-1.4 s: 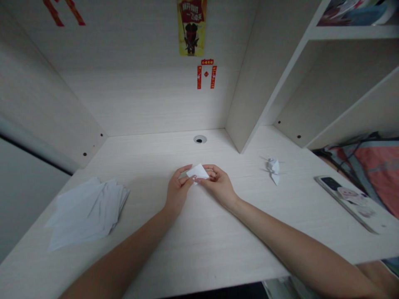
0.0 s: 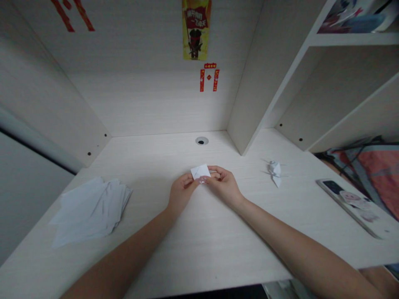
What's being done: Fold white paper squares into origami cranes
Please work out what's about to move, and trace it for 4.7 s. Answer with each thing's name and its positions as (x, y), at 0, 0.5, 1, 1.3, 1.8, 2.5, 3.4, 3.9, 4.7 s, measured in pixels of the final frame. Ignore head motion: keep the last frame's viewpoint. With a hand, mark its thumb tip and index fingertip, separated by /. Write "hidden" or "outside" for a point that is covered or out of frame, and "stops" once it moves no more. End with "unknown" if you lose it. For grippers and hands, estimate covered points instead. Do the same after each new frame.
left hand: (201, 179)/(200, 176) (199, 179)/(200, 185) (200, 179)/(195, 164) (202, 184)/(200, 175) (198, 179)/(198, 176) (197, 178)/(195, 174) (198, 178)/(189, 178) stops
right hand: (203, 179)/(204, 170) (204, 179)/(203, 172) (211, 175)/(207, 174) (210, 178)/(204, 175) (204, 179)/(203, 175) (204, 177)/(203, 174) (204, 177)/(203, 173) (203, 180)/(202, 175) (203, 177)/(202, 180)

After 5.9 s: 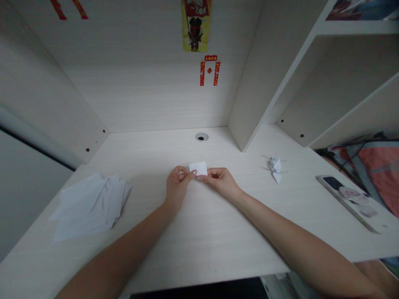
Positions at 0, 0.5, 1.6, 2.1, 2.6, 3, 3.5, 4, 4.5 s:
left hand: (197, 173)/(188, 176) (197, 173)/(189, 162) (192, 170)/(196, 175) (200, 176)/(201, 180) (196, 173)/(198, 176) (195, 172)/(198, 174) (200, 176)/(199, 166) (196, 174)/(194, 168) (196, 173)/(194, 167)
right hand: (200, 178)/(203, 182) (202, 176)/(202, 180) (201, 176)/(200, 171) (205, 172)/(204, 169) (204, 177)/(200, 169) (206, 185)/(200, 169) (207, 173)/(204, 167) (205, 173)/(204, 172) (205, 172)/(204, 171)

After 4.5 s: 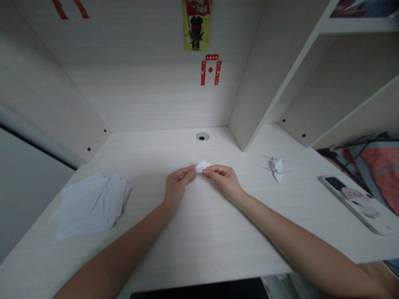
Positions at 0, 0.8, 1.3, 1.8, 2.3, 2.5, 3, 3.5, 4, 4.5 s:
left hand: (196, 173)/(195, 167) (199, 174)/(197, 167) (199, 174)/(197, 167) (198, 173)/(197, 166) (203, 177)/(202, 174) (202, 177)/(201, 177) (201, 175)/(200, 178) (201, 175)/(200, 178) (201, 174)/(203, 176) (202, 176)/(206, 178)
right hand: (205, 172)/(204, 171) (206, 170)/(206, 170) (207, 171)/(209, 167) (207, 171)/(210, 165) (208, 169)/(211, 165) (207, 171)/(210, 167) (206, 171)/(209, 168) (206, 171)/(209, 168) (208, 168)/(211, 164) (211, 167)/(211, 159)

